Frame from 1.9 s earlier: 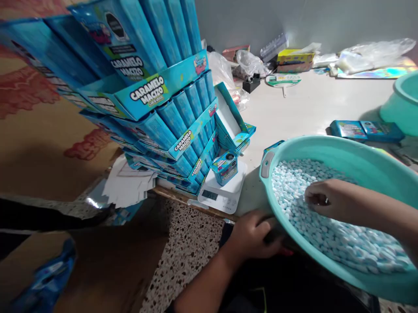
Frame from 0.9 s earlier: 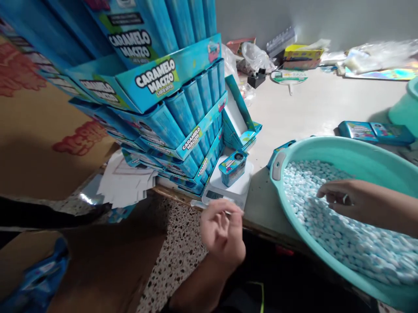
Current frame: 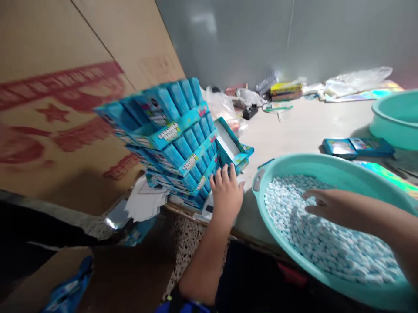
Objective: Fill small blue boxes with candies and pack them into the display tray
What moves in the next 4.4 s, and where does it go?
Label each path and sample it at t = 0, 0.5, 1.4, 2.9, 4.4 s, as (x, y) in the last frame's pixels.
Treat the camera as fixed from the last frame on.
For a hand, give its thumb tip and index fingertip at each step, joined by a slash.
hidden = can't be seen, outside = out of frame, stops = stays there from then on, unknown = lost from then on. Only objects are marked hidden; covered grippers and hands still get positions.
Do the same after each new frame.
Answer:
small blue candy box: (226, 184) (228, 186) (126, 104) hidden hidden
small blue candy box: (370, 146) (370, 146) (370, 146) (370, 146) (286, 138)
left hand: (241, 181)/(233, 165) (232, 184)/(228, 191) (141, 97)/(108, 96) (249, 131)/(243, 128) (283, 146)/(279, 137)
right hand: (306, 204)/(302, 199) (300, 207)/(292, 202) (299, 210)/(287, 205) (304, 218)/(292, 210) (307, 217)/(301, 212)

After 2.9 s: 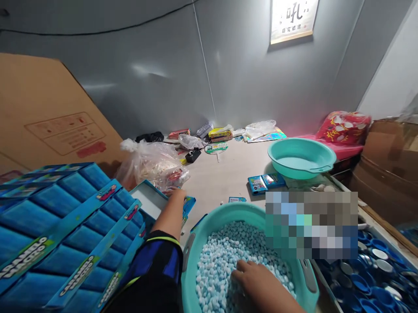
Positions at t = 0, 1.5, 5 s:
small blue candy box: (273, 180) (225, 188) hidden
left hand: (193, 186)/(187, 183) (224, 196)/(221, 186) unknown

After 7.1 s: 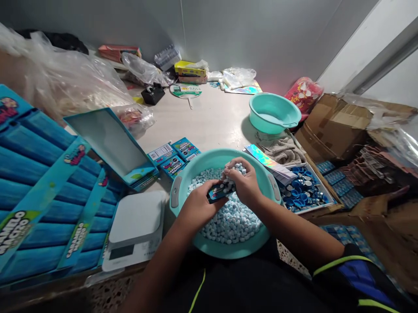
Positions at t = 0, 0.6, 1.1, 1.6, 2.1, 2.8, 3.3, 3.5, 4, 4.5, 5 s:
small blue candy box: (220, 191) (218, 193) (218, 198) (220, 197) (220, 193) (215, 191) (208, 183) (212, 182) (205, 183) (210, 187) (214, 190)
handful of blue and white candies: (238, 170) (231, 182) (233, 182) (234, 184) (235, 184) hidden hidden hidden hidden hidden hidden
left hand: (225, 199)/(223, 183) (224, 198)/(221, 185) (226, 201)/(227, 189) (224, 203)/(228, 195) (223, 199)/(214, 199) (220, 193)/(205, 197) (213, 191)/(199, 196) (213, 190)/(197, 195) (208, 186)/(190, 193) unknown
right hand: (224, 171)/(230, 170) (230, 166)/(229, 177) (237, 159)/(230, 172) (236, 162)/(233, 177) (242, 158)/(232, 179) (234, 178)/(204, 179) (221, 177)/(215, 166) (222, 170)/(214, 169) (204, 234)/(210, 205) (208, 227)/(204, 220) (232, 166)/(230, 170)

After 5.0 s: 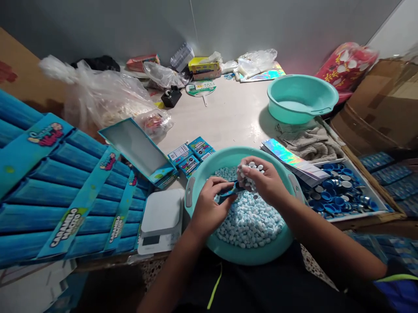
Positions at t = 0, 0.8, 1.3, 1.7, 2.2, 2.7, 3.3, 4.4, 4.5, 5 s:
small blue candy box: (227, 191) (225, 194) (224, 187) (224, 189) (214, 181) (218, 181) (237, 195) (219, 187) (222, 182) (222, 189)
handful of blue and white candies: (251, 172) (239, 180) (231, 180) hidden hidden hidden hidden hidden hidden hidden
left hand: (237, 194)/(237, 184) (234, 194)/(230, 188) (229, 191)/(229, 184) (230, 193)/(228, 184) (217, 186)/(210, 181) (221, 186)/(211, 176) (238, 203)/(238, 183) (222, 191)/(230, 181) (221, 191)/(229, 181) (227, 194)/(234, 187)
right hand: (244, 169)/(243, 172) (247, 172)/(234, 171) (235, 178)/(234, 182) (236, 177)/(227, 177) (232, 212)/(237, 199) (233, 226)/(236, 225) (246, 169)/(244, 171) (234, 180)/(229, 183) (237, 177)/(230, 174) (234, 179)/(234, 185)

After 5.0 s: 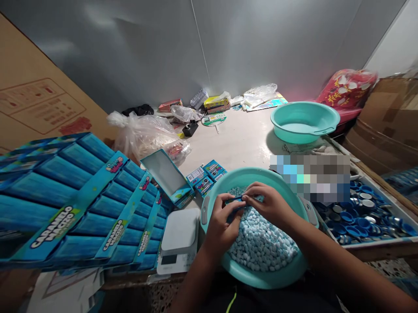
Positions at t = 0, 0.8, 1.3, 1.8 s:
small blue candy box: (234, 207) (213, 203) (175, 228) (175, 229)
left hand: (238, 211)/(244, 203) (207, 209)/(207, 198) (177, 229)/(172, 225) (258, 253)/(250, 243)
right hand: (243, 196)/(244, 202) (245, 214)/(240, 207) (260, 242)/(255, 242) (266, 227)/(261, 231)

